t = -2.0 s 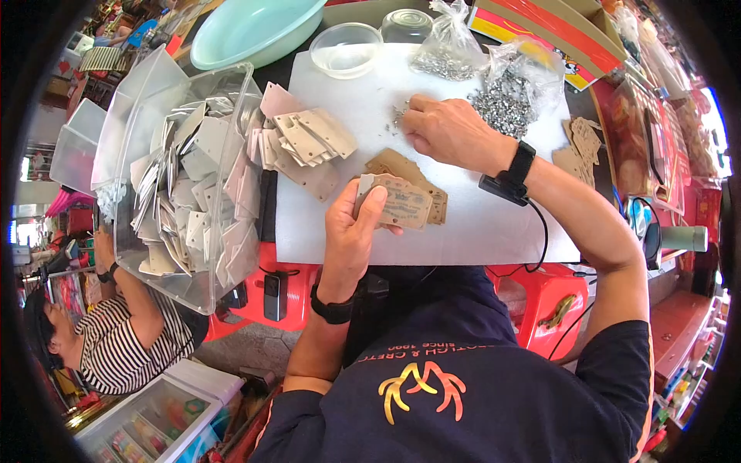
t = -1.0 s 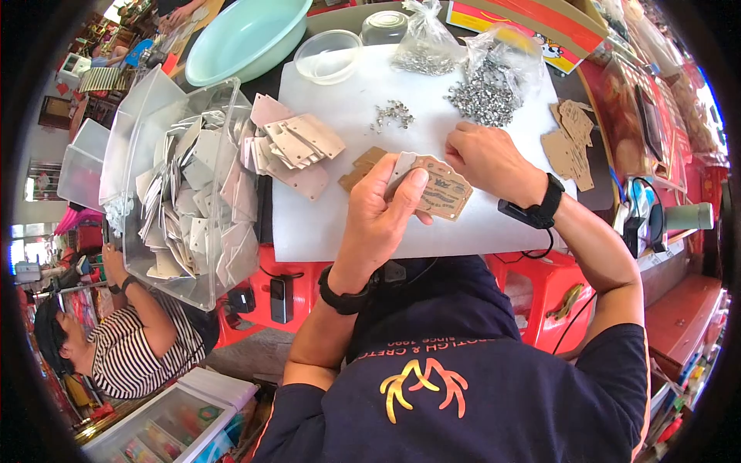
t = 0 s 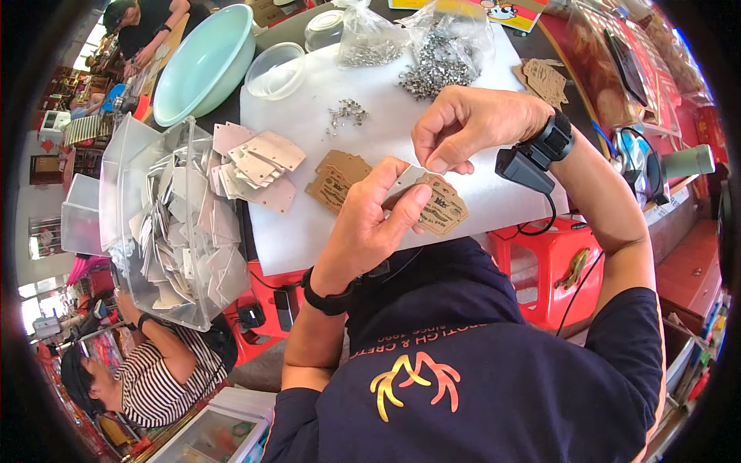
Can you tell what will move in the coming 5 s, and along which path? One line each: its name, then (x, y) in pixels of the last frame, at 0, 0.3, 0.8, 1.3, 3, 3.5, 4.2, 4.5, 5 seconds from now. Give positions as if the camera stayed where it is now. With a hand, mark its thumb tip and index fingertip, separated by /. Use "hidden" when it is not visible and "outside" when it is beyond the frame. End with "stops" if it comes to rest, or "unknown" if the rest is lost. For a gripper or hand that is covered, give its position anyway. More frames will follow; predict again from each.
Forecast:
brown printed tag with pale backing piece: (430, 199) (423, 196) (412, 192) (400, 189) (361, 212) (362, 212) (359, 212) (360, 211) (366, 211)
small silver rivet post: (426, 170) (426, 172) (417, 168) (408, 165) hidden hidden hidden hidden hidden
left hand: (425, 190)/(425, 181) (418, 185)/(420, 178) (408, 176)/(406, 174) (402, 177)/(398, 171) (347, 197)/(353, 193) stops
right hand: (434, 171)/(435, 173) (439, 183)/(431, 175) (429, 174)/(422, 169) (415, 174)/(409, 170) (371, 122)/(374, 117) (382, 110)/(384, 104) (381, 126)/(385, 122) (413, 135)/(419, 132) (419, 129)/(417, 127)

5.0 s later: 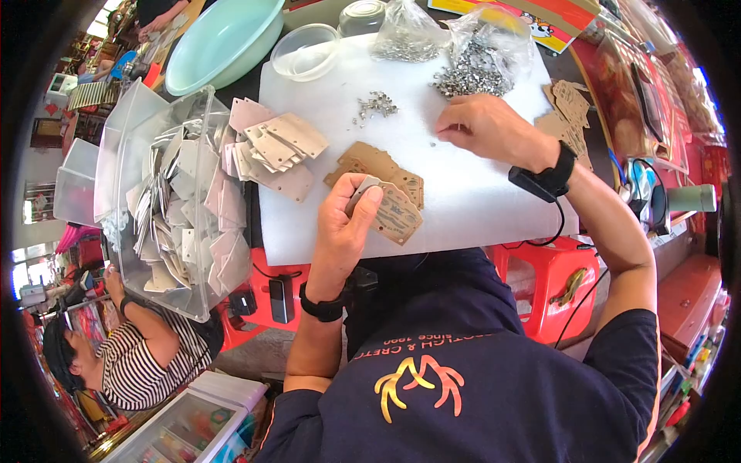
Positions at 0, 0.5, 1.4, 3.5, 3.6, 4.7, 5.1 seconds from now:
brown printed tag with pale backing piece: (389, 210) (398, 200) (405, 180) (416, 190) (416, 190) (355, 185) (335, 200)
small silver rivet cap: (433, 144) (428, 147) (414, 158) hidden hidden (345, 158) (326, 177)
left hand: (375, 190)/(381, 187) (388, 182)/(392, 178) (408, 165)/(404, 159) (415, 185)/(407, 179) (416, 184)/(407, 178) (360, 181)/(364, 163) (338, 201)/(339, 181)
right hand: (448, 133)/(447, 131) (443, 139)/(445, 136) (429, 167)/(428, 156) (437, 185)/(438, 167) (437, 185)/(439, 168) (393, 178)/(395, 187) (365, 117)/(364, 115)

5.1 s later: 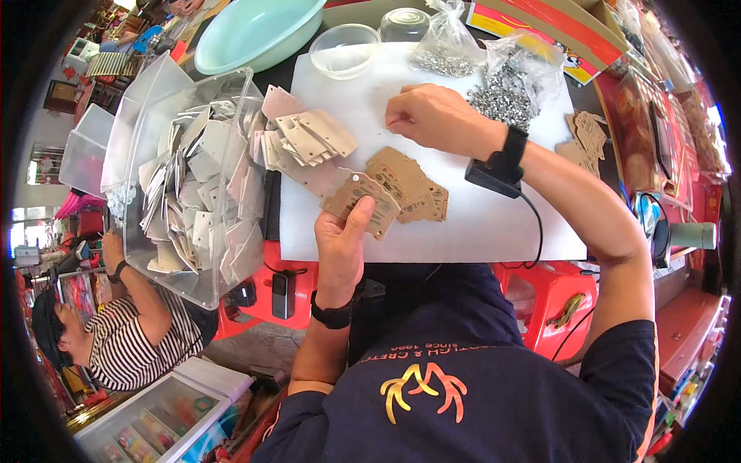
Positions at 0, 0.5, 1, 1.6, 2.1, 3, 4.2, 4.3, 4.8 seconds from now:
brown printed tag with pale backing piece: (362, 201) (362, 202) (367, 191) (375, 185) (397, 176) (423, 184) (415, 173) (416, 172) (407, 162)
small silver rivet cap: (355, 177) (358, 178) (364, 166) (373, 157) (398, 146) (435, 159) (429, 151) (429, 149) (418, 139)
small silver rivet post: hidden hidden hidden hidden hidden (455, 172) (447, 176) (447, 174) (438, 163)
left hand: (365, 202)/(368, 183) (367, 200)/(372, 186) (374, 189)/(380, 176) (382, 184)/(388, 166) (407, 173)/(409, 152) (439, 189)/(443, 173) (432, 181)/(434, 163) (434, 176)/(435, 161) (425, 169)/(426, 148)
right hand: (398, 123)/(398, 121) (391, 122)/(397, 120) (401, 128)/(411, 127) (446, 164)/(455, 159) (452, 159)/(461, 156) (457, 175)/(447, 185) (452, 184)/(445, 181) (452, 180)/(443, 176) (445, 166)/(442, 167)

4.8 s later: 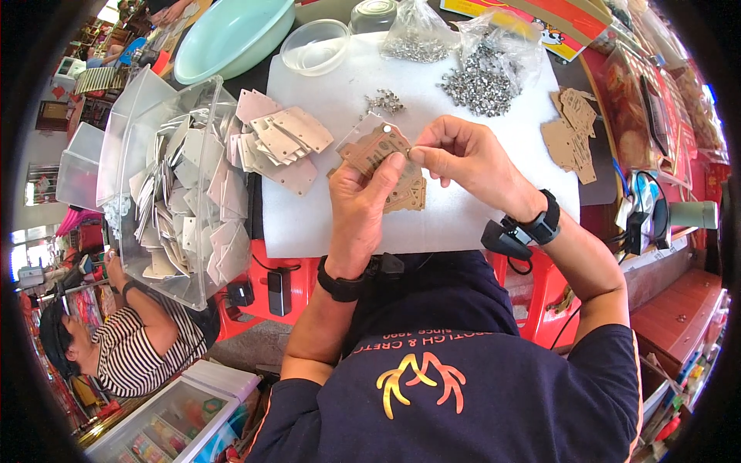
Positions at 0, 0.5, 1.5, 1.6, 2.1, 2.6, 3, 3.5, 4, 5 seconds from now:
brown printed tag with pale backing piece: (377, 153) (366, 167) (359, 177) (360, 175) (360, 175) (364, 173) (372, 160) (379, 151) (381, 148) (391, 155)
small silver rivet cap: (387, 128) (371, 145) (365, 154) (366, 153) (365, 151) (371, 149) (381, 137) (391, 129) (396, 127) (407, 136)
small silver rivet post: (410, 152) (399, 177) hidden hidden hidden hidden hidden hidden hidden hidden
left hand: (396, 159)/(396, 138) (383, 168)/(389, 153) (373, 179)/(380, 164) (376, 178)/(382, 162) (374, 177)/(381, 163) (381, 175)/(387, 161) (391, 164)/(396, 148) (401, 157)/(408, 144) (406, 157)/(409, 145) (417, 161)/(417, 145)
right hand: (415, 155)/(415, 155) (408, 179)/(416, 183) (462, 100)/(463, 98) (459, 100)/(464, 98) (464, 95)/(464, 91) (462, 106)/(463, 105) (465, 109)/(471, 104) (466, 139)/(470, 134) (426, 160)/(429, 153) (431, 160)/(429, 154)

